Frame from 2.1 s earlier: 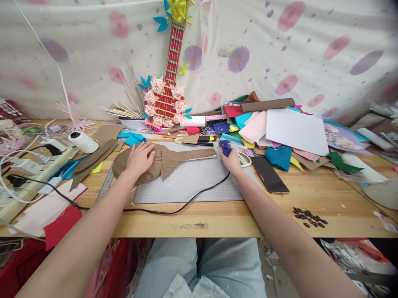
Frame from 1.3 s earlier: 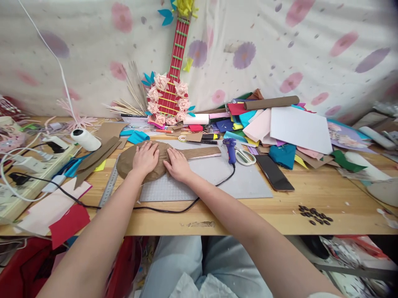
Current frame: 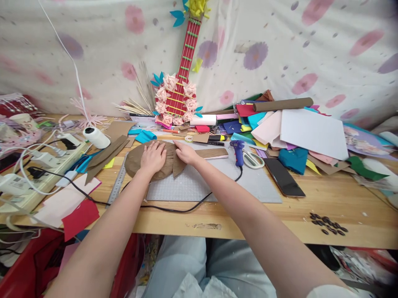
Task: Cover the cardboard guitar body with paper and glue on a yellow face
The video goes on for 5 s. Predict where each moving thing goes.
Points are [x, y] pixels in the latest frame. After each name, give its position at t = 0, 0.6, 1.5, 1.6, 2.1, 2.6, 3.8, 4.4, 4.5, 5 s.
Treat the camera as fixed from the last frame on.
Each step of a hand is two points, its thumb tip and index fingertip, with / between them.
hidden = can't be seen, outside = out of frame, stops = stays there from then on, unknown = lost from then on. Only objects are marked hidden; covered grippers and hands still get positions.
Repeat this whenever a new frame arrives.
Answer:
cardboard guitar body with brown paper: [169, 159] [168, 160] [168, 159] [169, 159] [169, 161] [170, 159] [169, 161] [163, 149] [163, 147] [169, 148]
left hand: [165, 150]/[165, 144] [166, 150]/[165, 144] [166, 151]/[165, 144] [166, 150]/[165, 144] [178, 154]/[167, 141] [169, 144]/[169, 147] [175, 140]/[174, 133] [168, 124]/[168, 126] [170, 122]/[170, 124] [179, 152]/[186, 146]
right hand: [177, 149]/[172, 143] [180, 161]/[172, 151] [184, 153]/[182, 147] [183, 151]/[186, 151] [197, 149]/[200, 160] [193, 151]/[194, 158] [197, 159]/[195, 148] [193, 155]/[193, 146] [193, 154]/[193, 146] [195, 156]/[195, 164]

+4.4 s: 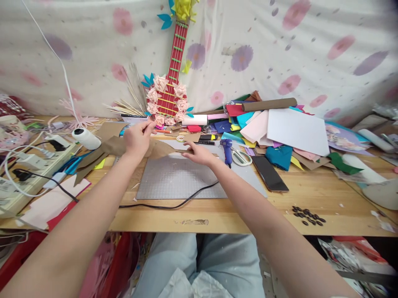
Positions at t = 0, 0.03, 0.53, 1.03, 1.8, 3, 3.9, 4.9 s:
cardboard guitar body with brown paper: [152, 149] [152, 147] [159, 148] [159, 148] [160, 147] [156, 145] [141, 139] [155, 121]
left hand: [156, 124]/[157, 126] [157, 122]/[158, 125] [168, 151]/[176, 146] [166, 164]/[169, 150] [161, 162]/[169, 153] [178, 157]/[185, 139] [171, 152]/[176, 144] [185, 151]/[176, 148]
right hand: [183, 155]/[183, 146] [183, 153]/[183, 145] [185, 156]/[185, 163] [187, 153]/[188, 155] [176, 152]/[179, 153] [183, 147]/[183, 138] [202, 153]/[200, 150] [196, 153]/[194, 151]

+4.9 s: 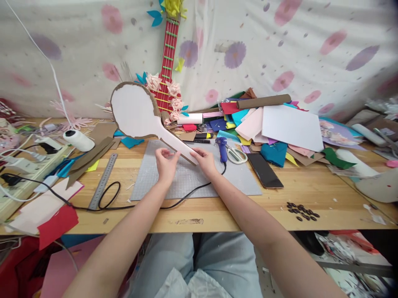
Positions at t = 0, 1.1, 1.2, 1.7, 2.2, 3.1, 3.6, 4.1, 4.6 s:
cardboard guitar body with brown paper: [147, 121] [135, 117] [134, 116] [141, 119] [139, 113] [114, 115] [114, 113] [118, 111] [120, 110]
blue hot glue gun: [222, 147] [222, 147] [222, 147] [222, 145] [228, 139] [201, 157] [199, 158] stops
left hand: [179, 150]/[170, 148] [174, 156]/[165, 150] [176, 156]/[166, 150] [173, 157]/[167, 151] [171, 157]/[165, 150] [164, 153]/[159, 149] [164, 154]/[158, 149] [166, 154]/[160, 151] [167, 155]/[162, 151]
right hand: [190, 153]/[188, 151] [183, 165]/[180, 161] [183, 165]/[179, 163] [215, 148]/[222, 155] [222, 146]/[220, 144] [196, 163]/[201, 168] [195, 163]/[201, 168] stops

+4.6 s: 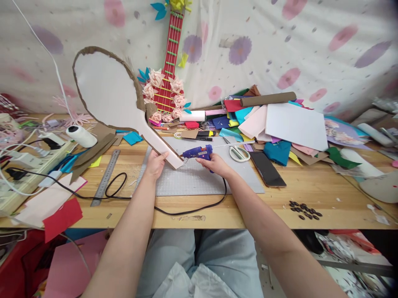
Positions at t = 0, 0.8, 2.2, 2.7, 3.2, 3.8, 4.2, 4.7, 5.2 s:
cardboard guitar body with brown paper: [123, 106] [128, 106] [139, 112] [121, 117] [121, 116] [122, 117] [125, 116] [123, 114] [122, 114]
blue hot glue gun: [200, 153] [192, 144] [209, 131] [218, 145] [207, 146] [217, 144] [218, 148] stops
right hand: [195, 159]/[204, 164] [187, 150]/[196, 155] [201, 134]/[203, 141] [213, 149]/[221, 148] [202, 147]/[205, 157] [217, 146]/[219, 156] [174, 163]/[175, 148] [178, 162]/[176, 152] [177, 161]/[174, 152]

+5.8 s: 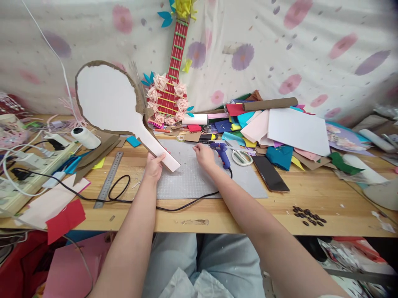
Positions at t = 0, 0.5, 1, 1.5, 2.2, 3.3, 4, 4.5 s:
cardboard guitar body with brown paper: [123, 114] [130, 116] [138, 114] [144, 113] [148, 110] [168, 109] [176, 115] [179, 117]
small tan cardboard scrap: [192, 137] [185, 131] [194, 166] [190, 169] [188, 169] [190, 163] [195, 159] [192, 159]
left hand: [167, 153]/[160, 148] [166, 154]/[161, 149] [166, 157]/[163, 151] [169, 159]/[165, 152] [172, 160]/[170, 154] [179, 167]/[180, 156] [180, 170]/[182, 161] [181, 171]/[183, 162]
right hand: [194, 148]/[193, 150] [190, 131]/[188, 131] [191, 155]/[190, 158] [184, 160]/[186, 160] [182, 159]/[185, 159] [187, 153]/[191, 154] [194, 148]/[197, 150] [191, 149]/[195, 151]

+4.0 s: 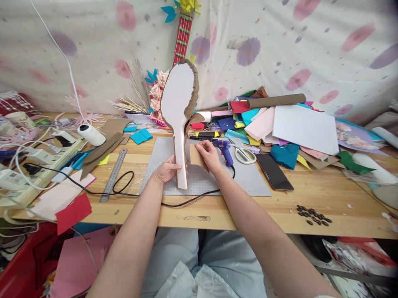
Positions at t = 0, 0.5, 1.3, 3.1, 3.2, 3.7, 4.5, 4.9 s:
cardboard guitar body with brown paper: [179, 112] [182, 113] [183, 117] [174, 140] stops
small tan cardboard scrap: [197, 156] [194, 155] [196, 152] [189, 168] stops
right hand: [196, 145]/[200, 148] [194, 146]/[197, 148] [196, 143]/[199, 145] [186, 148]/[185, 148] [186, 147]/[185, 147] [175, 156]/[175, 154] stops

